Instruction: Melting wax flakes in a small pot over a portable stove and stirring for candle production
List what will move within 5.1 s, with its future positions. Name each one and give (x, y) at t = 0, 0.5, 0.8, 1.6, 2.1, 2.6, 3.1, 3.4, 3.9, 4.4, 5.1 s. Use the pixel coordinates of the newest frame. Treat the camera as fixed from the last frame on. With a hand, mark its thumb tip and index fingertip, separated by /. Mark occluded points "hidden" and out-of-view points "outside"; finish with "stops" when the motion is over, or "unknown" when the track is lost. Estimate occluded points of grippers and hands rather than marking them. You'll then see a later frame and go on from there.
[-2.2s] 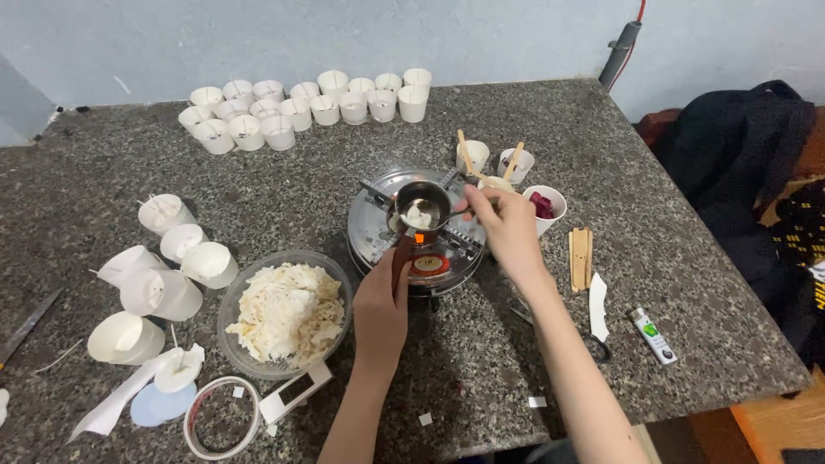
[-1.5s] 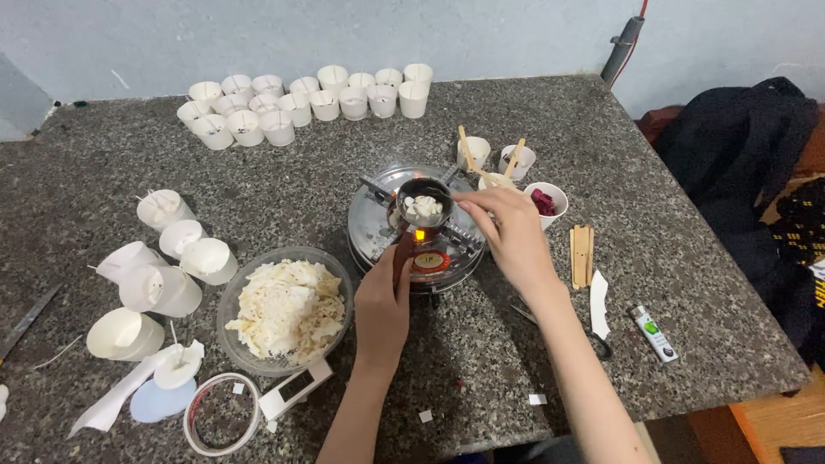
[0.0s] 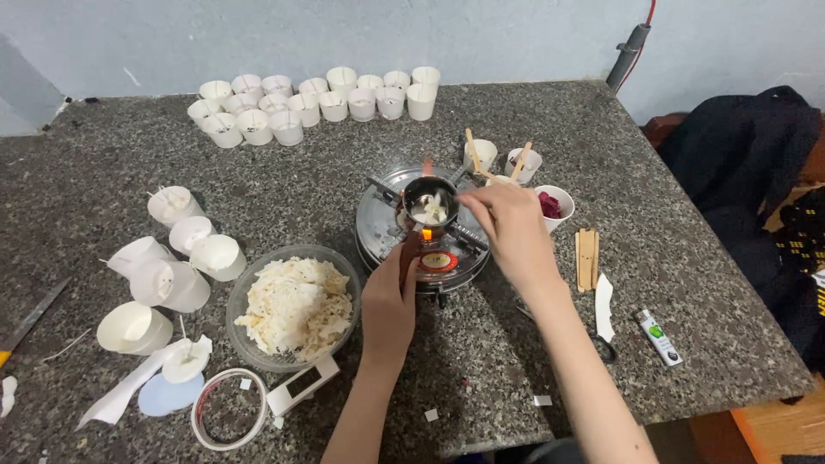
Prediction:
small metal spoon: (451, 200) (446, 208) (455, 196) (446, 209) (448, 204) (446, 208) (446, 210) (445, 216) (448, 218) (459, 210) (458, 204)
right hand: (460, 201)/(459, 205) (474, 188)/(457, 201) (471, 200)/(463, 194) (469, 191)/(456, 199) (465, 207)/(455, 208) (471, 188)/(458, 198) (463, 215)/(453, 212) (456, 225)/(447, 220) (474, 219)/(463, 218) (478, 203)/(473, 210) (479, 200)/(468, 208)

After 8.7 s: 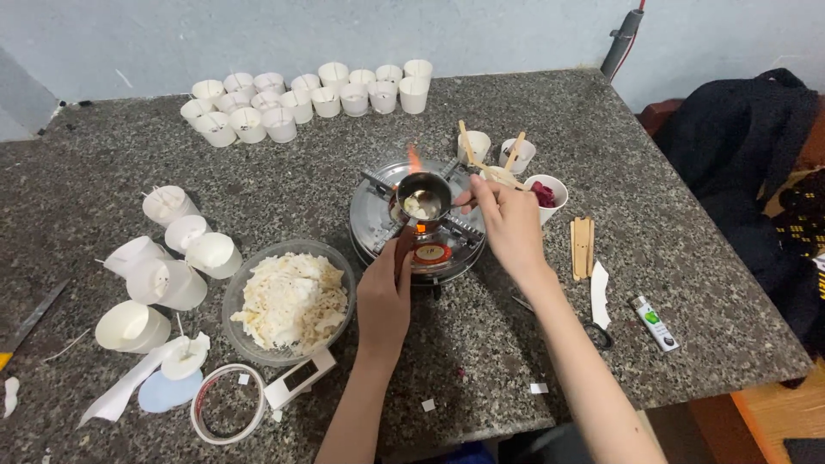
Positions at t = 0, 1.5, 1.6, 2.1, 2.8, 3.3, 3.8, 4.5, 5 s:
small metal spoon: (446, 206) (436, 204) (437, 207) (449, 204) (449, 204) (449, 204) (447, 203) (438, 194) (430, 192)
right hand: (473, 178)/(457, 204) (455, 206)/(448, 206) (456, 208)/(449, 207) (425, 297)/(457, 272) (438, 292)/(451, 260) (438, 293)/(451, 260) (465, 216)/(473, 204) (456, 192)/(448, 193) (446, 193)/(441, 194)

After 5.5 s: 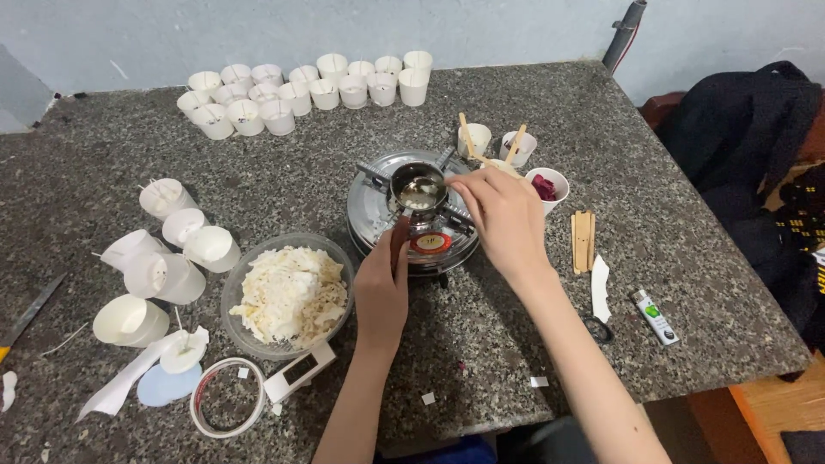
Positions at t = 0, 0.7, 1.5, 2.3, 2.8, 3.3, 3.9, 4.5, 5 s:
small metal spoon: (438, 183) (442, 183) (442, 186) (446, 192) (440, 181) (445, 175) (450, 169) (442, 186) (449, 179)
right hand: (451, 183)/(447, 185) (453, 182)/(452, 186) (457, 179)/(456, 187) (471, 171)/(458, 186) (463, 162)/(452, 170) (477, 163)/(468, 165) (486, 155)/(475, 159) (476, 182)/(460, 182) (481, 174)/(465, 174)

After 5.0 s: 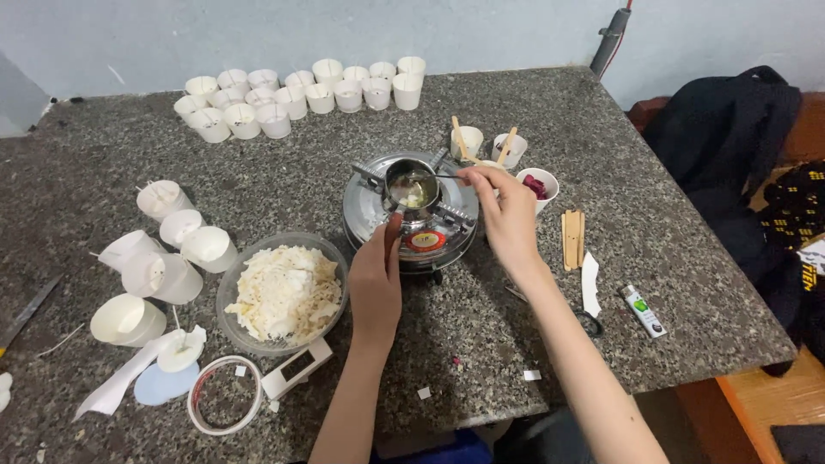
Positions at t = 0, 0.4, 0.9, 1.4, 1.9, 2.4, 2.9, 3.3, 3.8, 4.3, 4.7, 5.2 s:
small metal spoon: (441, 177) (445, 185) (431, 189) (413, 198) (437, 185) (431, 190) (436, 191) (434, 181) (436, 185) (436, 183) (438, 177) (433, 184)
right hand: (472, 171)/(457, 172) (476, 165)/(458, 174) (462, 175)/(445, 180) (426, 201)/(414, 201) (469, 186)/(454, 190) (451, 192)/(439, 193) (459, 189)/(447, 194) (458, 184)/(446, 183) (460, 188)/(448, 190) (460, 183)/(447, 185) (462, 175)/(450, 177) (449, 189)/(443, 185)

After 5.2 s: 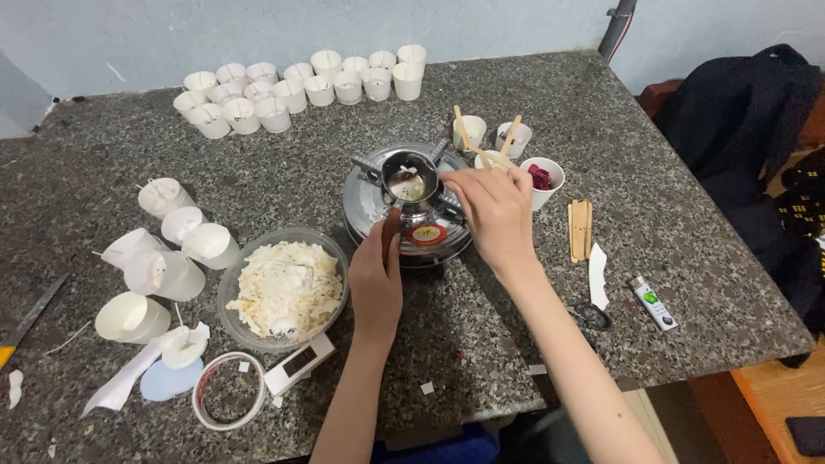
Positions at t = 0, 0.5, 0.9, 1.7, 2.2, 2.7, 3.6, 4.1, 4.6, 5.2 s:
right hand: (449, 181)/(443, 177) (442, 185)/(443, 188) (448, 173)/(443, 174) (454, 176)/(446, 179) (455, 177)/(447, 178) (455, 173)/(450, 179) (464, 163)/(446, 167) (449, 176)/(439, 174) (453, 138)/(450, 156) (463, 155)/(446, 155)

